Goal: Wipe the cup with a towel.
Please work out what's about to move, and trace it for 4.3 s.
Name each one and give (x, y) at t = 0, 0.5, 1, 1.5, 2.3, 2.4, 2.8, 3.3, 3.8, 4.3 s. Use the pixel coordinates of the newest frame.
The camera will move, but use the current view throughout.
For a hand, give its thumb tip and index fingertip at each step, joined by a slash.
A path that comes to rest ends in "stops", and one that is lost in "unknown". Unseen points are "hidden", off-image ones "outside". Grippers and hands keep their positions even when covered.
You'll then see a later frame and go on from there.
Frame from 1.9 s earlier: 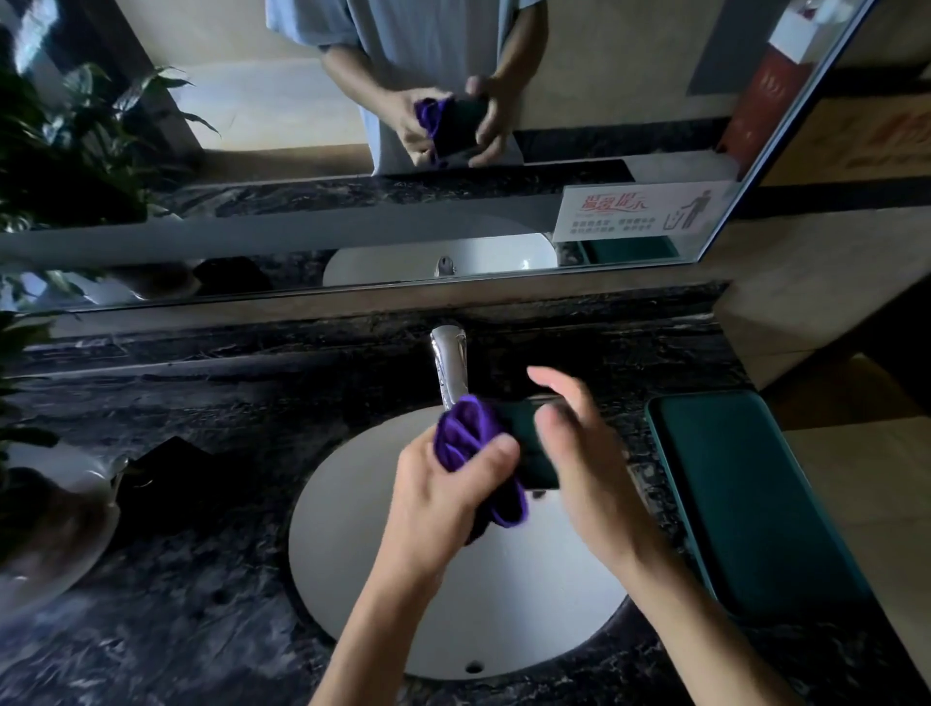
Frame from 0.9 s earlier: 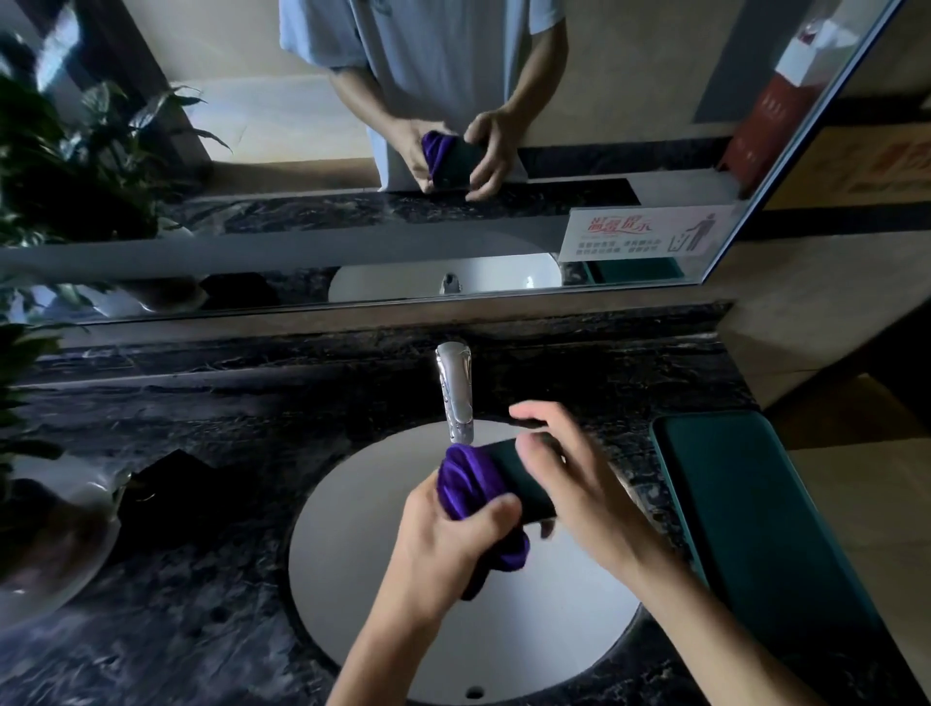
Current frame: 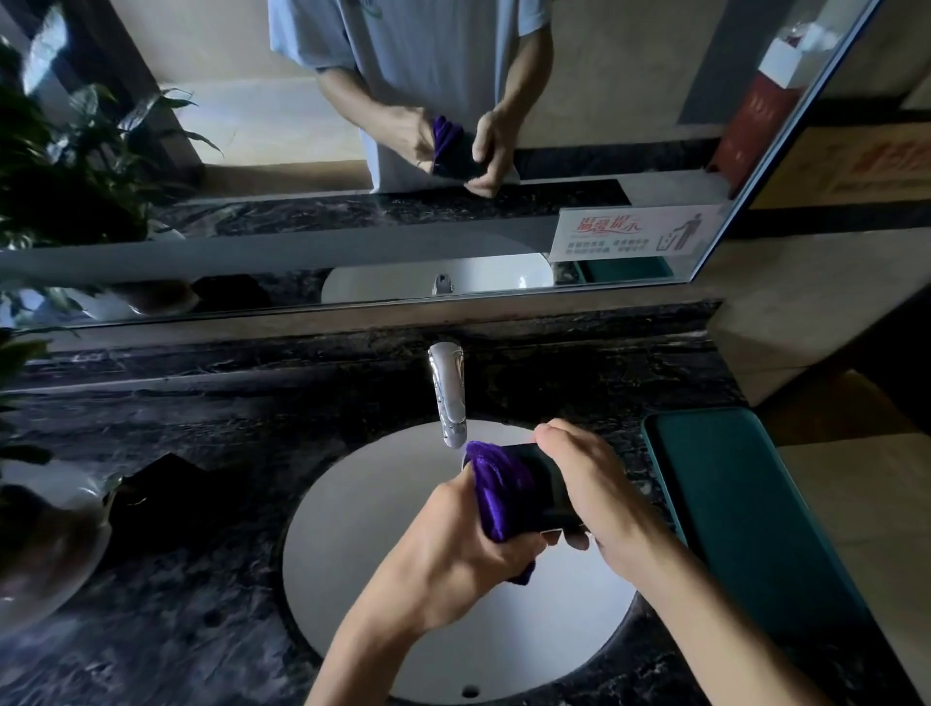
dark green metal cup: (538, 488) (522, 486) (511, 486) (511, 480) (523, 481) (530, 480) (520, 476) (521, 482) (518, 483) (494, 475)
purple towel: (500, 498) (485, 497) (475, 497) (473, 494) (473, 509) (489, 501) (471, 508) (472, 505) (477, 489) (437, 478)
left hand: (530, 536)/(544, 509) (512, 532)/(526, 518) (496, 534)/(507, 526) (499, 530)/(511, 513) (523, 529)/(513, 514) (521, 535)/(512, 512) (512, 538)/(524, 503) (510, 550)/(506, 509) (515, 526)/(523, 489) (448, 457)/(454, 496)
right hand: (535, 429)/(542, 463) (527, 431)/(524, 460) (508, 438)/(505, 456) (524, 430)/(515, 453) (532, 455)/(522, 427) (547, 437)/(528, 438) (523, 456)/(519, 421) (524, 455)/(513, 433) (540, 436)/(520, 451) (533, 458)/(532, 430)

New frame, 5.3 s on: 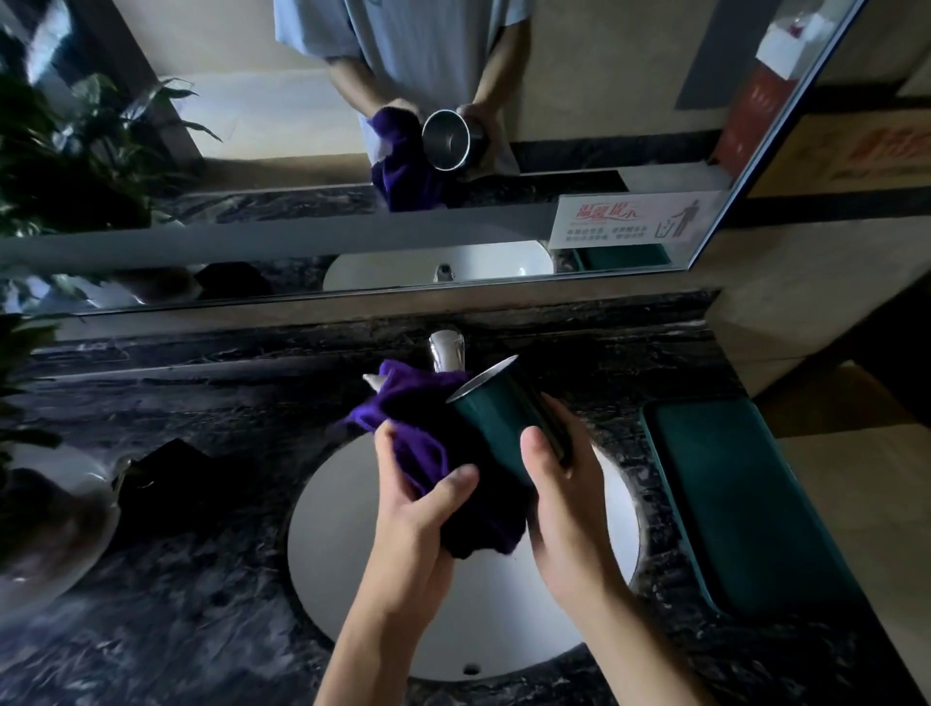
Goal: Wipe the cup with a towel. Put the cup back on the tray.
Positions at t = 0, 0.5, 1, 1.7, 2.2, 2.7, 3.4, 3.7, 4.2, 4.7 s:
dark green metal cup: (509, 422) (465, 447) (496, 452) (489, 420) (487, 427) (492, 457) (476, 506) (501, 565) outside outside
purple towel: (439, 454) (529, 485) (556, 453) (553, 419) (537, 437) (534, 451) (572, 500) (617, 549) (629, 636) (583, 683)
left hand: (475, 468)/(436, 402) (478, 443)/(483, 406) (499, 445)/(472, 396) (486, 426)/(488, 406) (461, 419)/(465, 393) (440, 413)/(464, 397) (485, 478)/(487, 455) (507, 530)/(512, 503) (551, 683)/(546, 642) outside/(505, 677)
right hand: (526, 429)/(532, 391) (521, 472)/(508, 458) (548, 504)/(549, 448) (516, 438)/(518, 408) (523, 434)/(503, 446) (512, 443)/(516, 428) (596, 471)/(548, 452) (674, 537)/(606, 495) outside/(606, 681) outside/(574, 663)

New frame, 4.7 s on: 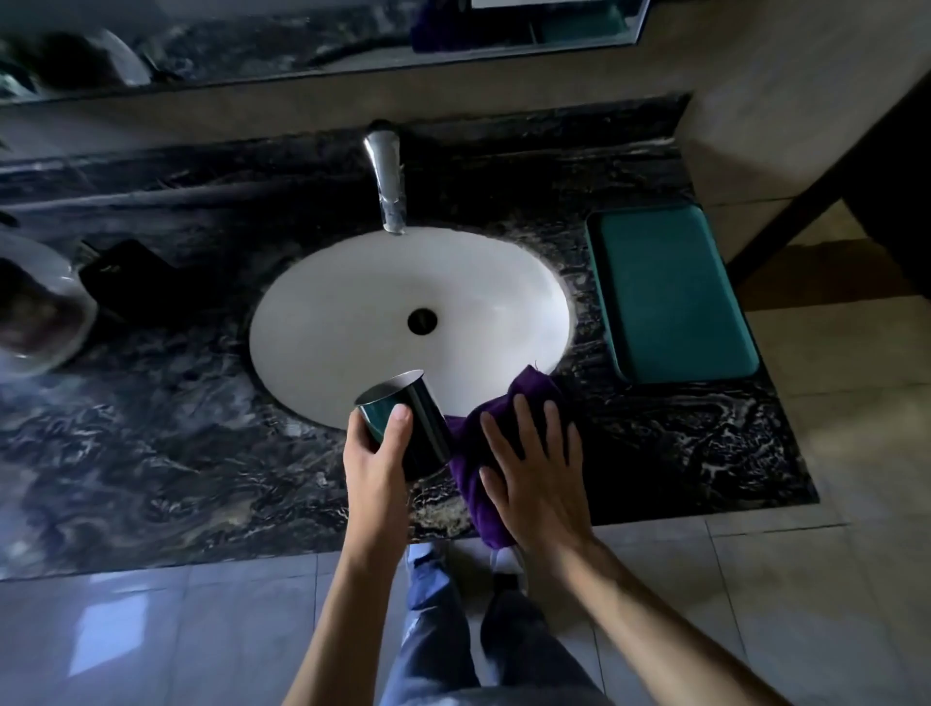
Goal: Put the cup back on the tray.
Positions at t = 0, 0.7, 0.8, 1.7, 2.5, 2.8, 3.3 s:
dark green metal cup: (407, 424) (432, 425) (442, 426) (548, 397) (688, 283) (694, 268) (693, 264)
purple towel: (509, 451) (539, 464) (539, 463) (526, 476) stops
left hand: (405, 402)/(408, 394) (443, 411)/(428, 395) (453, 412)/(434, 394) (580, 424)/(534, 365) (578, 459)/(553, 403) stops
right hand: (484, 468)/(490, 417) (481, 466)/(488, 418) (481, 467)/(487, 420) (540, 422)/(560, 354) (661, 304)/(712, 273) (666, 291)/(717, 263) (663, 289)/(731, 256)

